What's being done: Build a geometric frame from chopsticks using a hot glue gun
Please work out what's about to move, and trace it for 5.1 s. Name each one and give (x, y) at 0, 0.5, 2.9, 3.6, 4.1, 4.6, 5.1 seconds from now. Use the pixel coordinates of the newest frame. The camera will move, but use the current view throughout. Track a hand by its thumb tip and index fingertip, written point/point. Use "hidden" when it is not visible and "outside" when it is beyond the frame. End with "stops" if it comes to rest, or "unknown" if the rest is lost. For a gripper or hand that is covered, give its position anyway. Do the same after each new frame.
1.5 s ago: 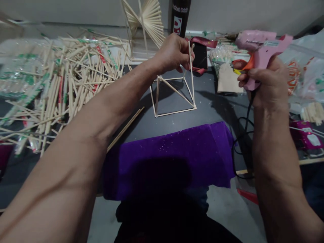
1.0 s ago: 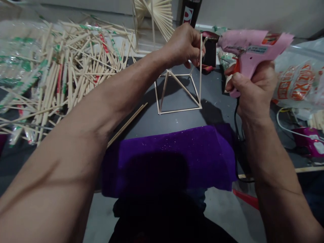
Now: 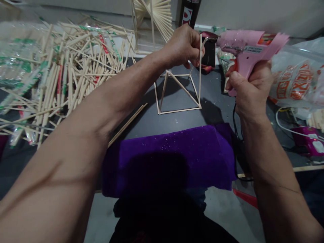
pink hot glue gun: (249, 49) (248, 47) hidden (253, 82) stops
left hand: (204, 63)/(205, 60) (202, 63)/(206, 60) (199, 60)/(204, 58) stops
right hand: (229, 73)/(238, 66) (227, 72)/(238, 63) (233, 73)/(230, 76) (196, 68)/(196, 69) (194, 66)/(195, 69) (195, 67)/(197, 69) (196, 67)/(198, 69)

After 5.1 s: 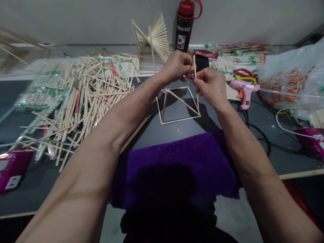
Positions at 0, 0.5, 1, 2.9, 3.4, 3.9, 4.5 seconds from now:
wooden chopstick: hidden hidden hidden (154, 67) (151, 67) (156, 67) (163, 71)
right hand: (193, 81)/(194, 82) (190, 81)/(192, 82) (191, 79)/(193, 82) (233, 84)/(231, 85) (214, 61)/(212, 52) (212, 62)/(209, 55) (202, 62)/(195, 57)

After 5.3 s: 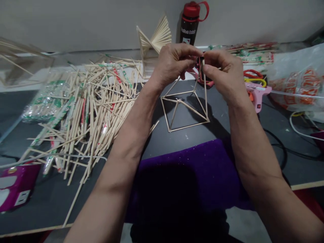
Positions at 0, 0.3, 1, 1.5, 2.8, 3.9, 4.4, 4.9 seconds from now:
left hand: (192, 63)/(203, 56) (191, 61)/(201, 57) (191, 62)/(202, 57) (191, 64)/(201, 56) (189, 60)/(190, 54) (238, 80)/(233, 94) (180, 61)/(191, 49) (183, 60)/(192, 48)

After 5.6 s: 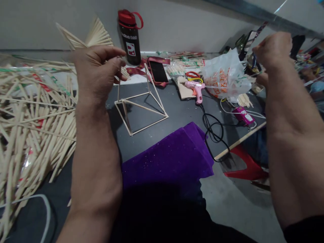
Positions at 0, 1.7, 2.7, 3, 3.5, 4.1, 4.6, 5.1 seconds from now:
pink hot glue gun: (196, 88) (207, 72) (141, 48) (143, 56) (140, 57) (141, 55) (143, 54) (141, 57)
left hand: (130, 57)/(127, 55) (129, 61)/(128, 57) (123, 63)/(129, 61) (121, 63)/(126, 64) (118, 63)/(125, 62) (120, 68)/(124, 64) (122, 69)/(125, 63) (118, 68)/(123, 65)
right hand: (256, 48)/(259, 46) (202, 86)/(200, 81) (153, 55)/(152, 58) (152, 60)/(153, 64) (153, 62)/(153, 69) (152, 58)/(154, 69) (150, 57)/(155, 68) (148, 57)/(153, 70)

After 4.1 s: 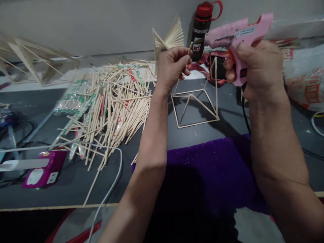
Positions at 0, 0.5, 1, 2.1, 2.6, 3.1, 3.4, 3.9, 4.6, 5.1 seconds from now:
pink hot glue gun: (240, 38) (240, 37) (239, 40) (269, 87) stops
wooden chopstick: (182, 70) (183, 70) (183, 70) (185, 71) (191, 74) (195, 74) stops
left hand: (187, 59)/(193, 55) (188, 60)/(193, 54) (186, 60)/(192, 56) (199, 56)/(197, 58) (202, 66)/(204, 66) (203, 68)/(210, 69) (202, 68)/(211, 69) stops
right hand: (234, 44)/(232, 58) (232, 44)/(231, 57) (230, 44)/(229, 59) (267, 87)/(262, 93) (232, 63)/(223, 62) (218, 57)/(211, 59) (218, 59)/(209, 59) (216, 62)/(210, 59) stops

